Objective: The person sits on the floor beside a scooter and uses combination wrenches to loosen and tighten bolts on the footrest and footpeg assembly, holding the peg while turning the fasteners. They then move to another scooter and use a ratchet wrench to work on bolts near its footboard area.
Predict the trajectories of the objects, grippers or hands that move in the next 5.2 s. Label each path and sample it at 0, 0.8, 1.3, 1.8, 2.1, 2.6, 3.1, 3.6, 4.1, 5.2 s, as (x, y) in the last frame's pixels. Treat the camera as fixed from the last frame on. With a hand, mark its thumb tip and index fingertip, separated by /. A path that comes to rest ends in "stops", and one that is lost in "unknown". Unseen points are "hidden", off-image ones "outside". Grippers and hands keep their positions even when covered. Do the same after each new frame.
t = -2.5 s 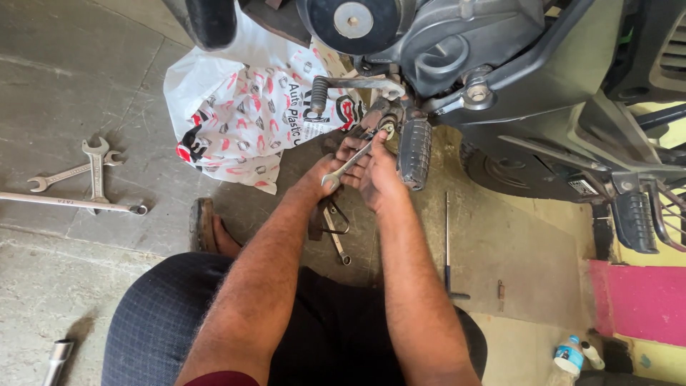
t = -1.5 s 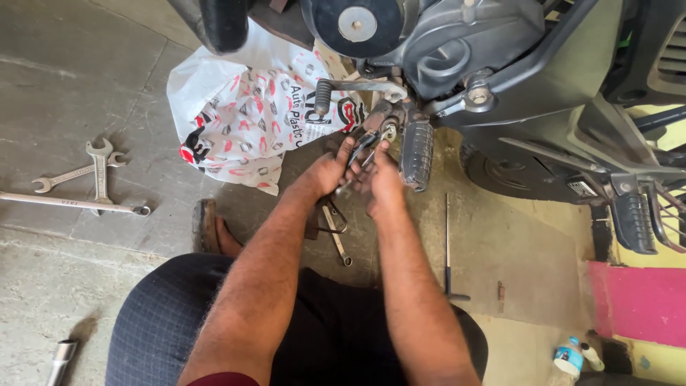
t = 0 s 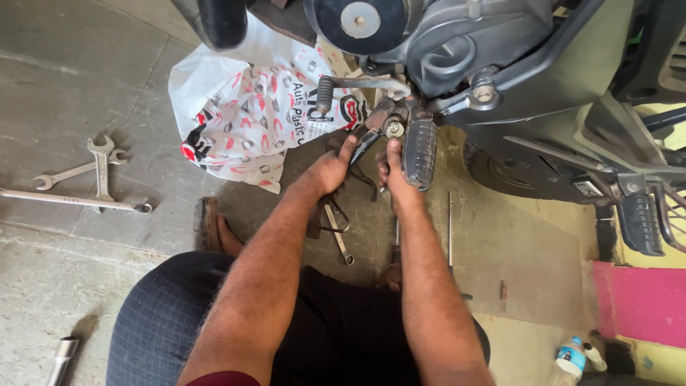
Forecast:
silver open-ended wrench: (390, 160) (388, 169) (364, 162) (402, 131) (407, 186) (382, 157) (371, 156) (361, 154) (400, 135) (400, 130)
left hand: (353, 134)/(343, 161) (353, 136)/(345, 172) (350, 137)/(347, 175) (352, 136)/(346, 154) (352, 137)/(343, 160) (352, 134)/(349, 164) (352, 135)/(343, 158) (346, 152)/(347, 175) (350, 134)/(339, 158) (352, 134)/(346, 157)
right hand: (392, 141)/(381, 157) (397, 150)/(385, 165) (387, 138)/(363, 149) (413, 160)/(424, 156) (407, 162)/(409, 160) (390, 144)/(380, 145) (402, 170)/(405, 161) (383, 139)/(365, 140) (406, 150)/(404, 142) (431, 135)/(425, 132)

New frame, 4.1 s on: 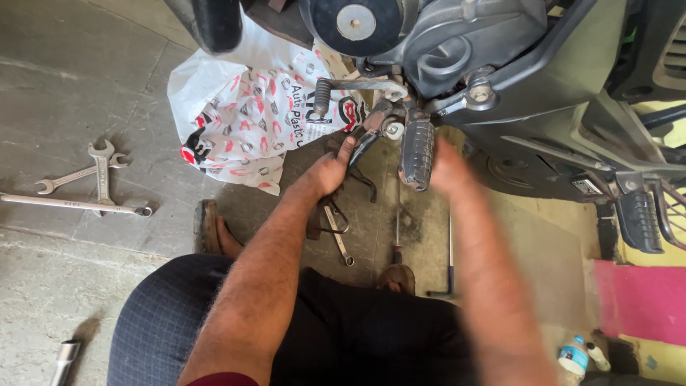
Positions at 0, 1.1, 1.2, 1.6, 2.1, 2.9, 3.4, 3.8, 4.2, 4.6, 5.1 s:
silver open-ended wrench: (401, 135) (401, 131) (400, 130) (371, 161) (402, 137) (352, 146) (399, 132) (389, 173) (368, 162) (401, 127) (372, 162)
left hand: (351, 135)/(341, 159) (353, 135)/(348, 158) (352, 136)/(348, 160) (350, 136)/(349, 168) (352, 137)/(347, 154) (352, 146)/(352, 165) (349, 136)/(342, 162) (351, 136)/(344, 168) (351, 135)/(351, 172) (351, 137)/(344, 158) (351, 134)/(351, 171)
right hand: (407, 150)/(405, 142) (432, 135)/(426, 132) (416, 162)/(426, 147) (383, 146)/(376, 145) (406, 164)/(409, 155) (377, 133)/(363, 128) (411, 158)/(417, 147) (395, 162)/(391, 154) (380, 148)/(375, 145) (432, 149)/(431, 139) (381, 149)/(373, 145)

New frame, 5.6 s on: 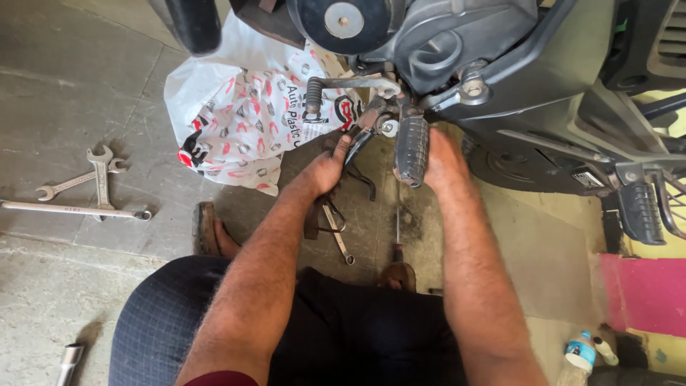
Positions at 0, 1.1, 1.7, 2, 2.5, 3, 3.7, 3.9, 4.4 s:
silver open-ended wrench: (396, 131) (365, 161) (386, 167) (357, 158) (396, 129) (361, 159) (381, 174) (360, 165) (355, 157)
left hand: (346, 136)/(338, 157) (348, 136)/(344, 169) (346, 134)/(342, 170) (346, 138)/(343, 173) (347, 135)/(341, 164) (346, 134)/(348, 169) (347, 133)/(340, 163) (345, 134)/(343, 167) (346, 142)/(349, 175)
right hand: (407, 140)/(404, 149) (375, 148)/(371, 143) (386, 161)/(387, 157) (374, 142)/(368, 141) (416, 157)/(418, 155) (375, 144)/(365, 143) (387, 161)/(384, 160) (376, 152)/(368, 148) (375, 140)/(365, 137)

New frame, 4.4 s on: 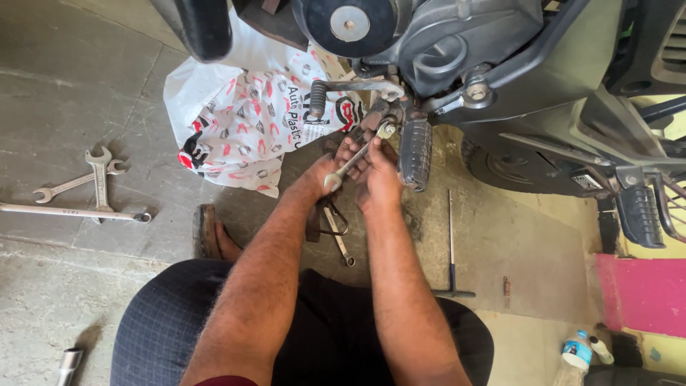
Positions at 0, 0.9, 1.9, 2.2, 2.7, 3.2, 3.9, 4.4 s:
silver open-ended wrench: (357, 158) (398, 130) (384, 160) (399, 129) (360, 161) (398, 134) (396, 156) (382, 167)
left hand: (346, 142)/(350, 175) (348, 136)/(342, 164) (347, 136)/(340, 164) (349, 135)/(343, 171) (346, 136)/(346, 168) (348, 135)/(343, 165) stops
right hand: (377, 140)/(366, 137) (413, 150)/(413, 136) (386, 148)/(385, 144) (419, 144)/(414, 136) (375, 146)/(369, 143) (407, 158)/(412, 144) (395, 146)/(394, 145) (390, 153)/(387, 151)

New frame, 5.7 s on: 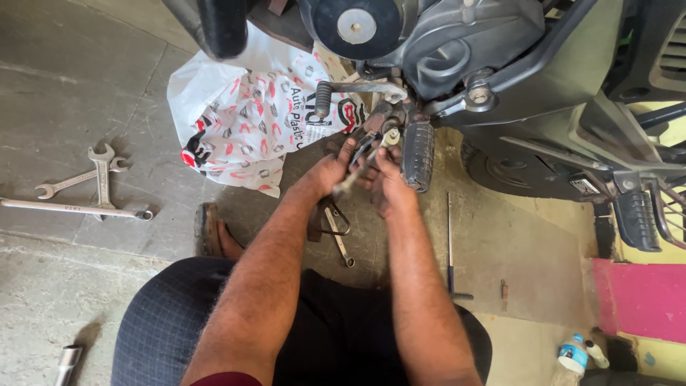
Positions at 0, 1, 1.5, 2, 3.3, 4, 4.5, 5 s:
silver open-ended wrench: (366, 164) (401, 136) (366, 161) (401, 137) (383, 170) (389, 193) (370, 176) (369, 176)
left hand: (351, 137)/(350, 176) (350, 138)/(340, 161) (350, 135)/(349, 174) (350, 138)/(341, 160) (349, 138)/(340, 164) (349, 138)/(345, 179) (351, 141)/(352, 185) (351, 143)/(351, 183)
right hand: (382, 149)/(377, 144) (411, 159)/(416, 143) (381, 147)/(376, 145) (409, 157)/(409, 151) (386, 155)/(385, 149) (383, 149)/(404, 142) (388, 134)/(395, 129) (384, 138)/(393, 135)

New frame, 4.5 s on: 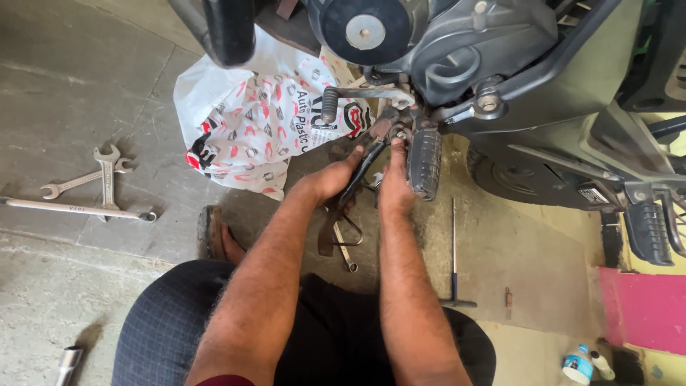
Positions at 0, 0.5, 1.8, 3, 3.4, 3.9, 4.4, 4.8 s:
silver open-ended wrench: (378, 180) (377, 181) (375, 182) (374, 192) (371, 192) (394, 213) (386, 205) hidden
black metal side stand: (353, 186) (353, 185) (350, 183) (347, 182) (349, 181) (353, 204) (330, 192) (362, 223)
steel pivot bolt: (400, 135) (400, 137) (402, 138) (402, 141) (402, 141) (434, 188) (397, 200) (384, 206)
left hand: (360, 145)/(359, 189) (359, 147)/(359, 187) (358, 145)/(357, 184) (360, 143)/(358, 179) (360, 143)/(358, 181) (367, 175)/(353, 209) (323, 202)/(303, 185) (368, 229)/(357, 217)
right hand: (397, 139)/(404, 133) (393, 143)/(402, 140) (393, 141)/(405, 141) (393, 144)/(403, 148) (393, 145)/(402, 150) (421, 179)/(428, 171) (388, 197)/(384, 193) (383, 211)/(378, 210)

